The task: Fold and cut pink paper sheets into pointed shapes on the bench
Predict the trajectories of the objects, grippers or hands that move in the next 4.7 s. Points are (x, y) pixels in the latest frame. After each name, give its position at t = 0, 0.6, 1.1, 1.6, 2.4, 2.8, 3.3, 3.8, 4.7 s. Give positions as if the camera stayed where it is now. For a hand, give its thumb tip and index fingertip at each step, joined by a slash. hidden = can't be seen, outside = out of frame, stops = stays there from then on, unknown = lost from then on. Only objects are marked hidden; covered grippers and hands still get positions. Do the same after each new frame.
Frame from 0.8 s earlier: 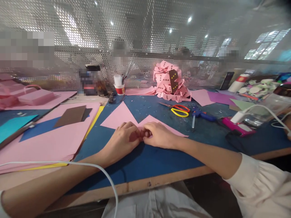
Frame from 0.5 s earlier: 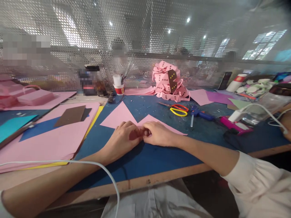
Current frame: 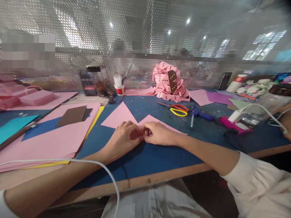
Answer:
pink paper triangle: (148, 122) (148, 122) (148, 123) (147, 124) (147, 126) (148, 128) stops
left hand: (142, 136)/(140, 134) (138, 137)/(139, 135) (136, 137)/(140, 136) (138, 136)/(139, 136) (138, 136)/(139, 136) (136, 136)/(139, 136) (130, 136)/(131, 136) (123, 138)/(123, 136) (119, 136)/(124, 134)
right hand: (147, 137)/(144, 135) (148, 138)/(143, 135) (154, 138)/(142, 135) (153, 136)/(145, 133) (158, 137)/(147, 133) (162, 136)/(152, 132) stops

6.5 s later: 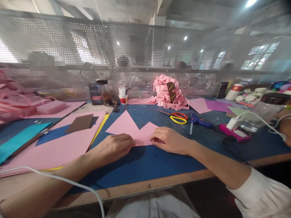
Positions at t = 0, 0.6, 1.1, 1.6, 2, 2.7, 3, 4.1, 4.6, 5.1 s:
left hand: (130, 145)/(134, 147) (129, 143)/(135, 145) (131, 142)/(135, 143) (135, 144)/(135, 147) (135, 142)/(132, 145) (132, 141)/(128, 143) (132, 141)/(125, 143) (139, 142)/(138, 143) (146, 140)/(144, 142) (146, 140)/(144, 142)
right hand: (154, 143)/(151, 143) (152, 144)/(152, 143) (150, 143)/(152, 143) (150, 143)/(152, 143) (151, 142)/(154, 141) (151, 141)/(156, 141) (151, 141)/(156, 141) (151, 141)/(155, 141) (153, 137)/(157, 141) (156, 142)/(157, 141)

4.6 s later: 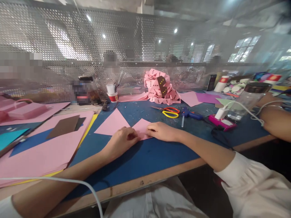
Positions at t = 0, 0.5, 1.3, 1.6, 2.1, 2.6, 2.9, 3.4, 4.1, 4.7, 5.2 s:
left hand: (139, 137)/(136, 140) (139, 137)/(137, 140) (140, 138)/(144, 140) (140, 139)/(146, 140) (140, 139)/(146, 139) (140, 139)/(146, 139) (139, 139)/(147, 140) (139, 138)/(146, 140) (141, 140)/(148, 141) (147, 145)/(151, 139) (148, 145)/(153, 138)
right hand: (146, 133)/(150, 137) (148, 138)/(150, 138) (147, 138)/(149, 136) (148, 138)/(149, 136) (148, 138)/(150, 136) (148, 138)/(148, 135) (151, 135)/(150, 135) (155, 136)/(155, 136) (154, 137)/(155, 135) (159, 135)/(159, 134) (160, 135)/(160, 135)

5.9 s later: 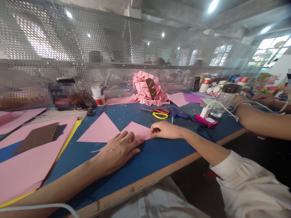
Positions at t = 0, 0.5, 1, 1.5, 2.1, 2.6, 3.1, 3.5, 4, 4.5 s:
right hand: (151, 137)/(152, 136) (153, 136)/(154, 135) (156, 135)/(156, 135) (159, 132)/(160, 132) (159, 134)/(161, 135) (159, 135)/(161, 133) (161, 134)/(160, 133) (163, 133)/(160, 133) (166, 133)/(162, 134) (169, 132)/(162, 132)

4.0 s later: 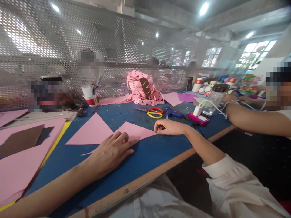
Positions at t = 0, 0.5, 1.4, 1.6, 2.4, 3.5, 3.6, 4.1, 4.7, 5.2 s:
pink paper triangle: (132, 131) (133, 131) (130, 131) (130, 131) (131, 131) (132, 131) (131, 132) (125, 129) stops
left hand: (132, 150)/(139, 140) (132, 150)/(139, 140) (133, 149)/(137, 142) (133, 150)/(137, 142) (132, 150)/(139, 141) (132, 149)/(140, 139) (133, 149)/(140, 139) (126, 143)/(133, 142) (123, 143)/(123, 145) (119, 144)/(119, 146)
right hand: (160, 132)/(156, 133) (163, 131)/(157, 132) (140, 138)/(140, 136) (142, 138)/(140, 137) (149, 136)/(146, 137) (162, 130)/(153, 132) (158, 126)/(151, 128) (129, 135)/(125, 137) (128, 143)/(126, 141) (129, 142)/(125, 142)

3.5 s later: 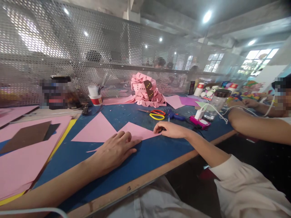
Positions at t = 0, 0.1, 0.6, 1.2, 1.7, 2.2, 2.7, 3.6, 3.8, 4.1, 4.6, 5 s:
pink paper triangle: (135, 131) (134, 132) (129, 129) (129, 129) (128, 129) (127, 132) (127, 132) (126, 134) (125, 134) (126, 134) (125, 135) (127, 131)
left hand: (135, 149)/(142, 140) (135, 149)/(143, 139) (129, 142)/(136, 142) (126, 142)/(126, 145) (122, 144)/(122, 145) (117, 143)/(115, 146) (115, 144)/(113, 146) (103, 149)/(98, 151) (102, 149)/(95, 152) (95, 150)/(88, 154) (94, 142)/(93, 141) (119, 142)/(120, 144)
right hand: (164, 132)/(155, 133) (160, 128)/(153, 129) (132, 135)/(128, 137) (131, 143)/(129, 141) stops

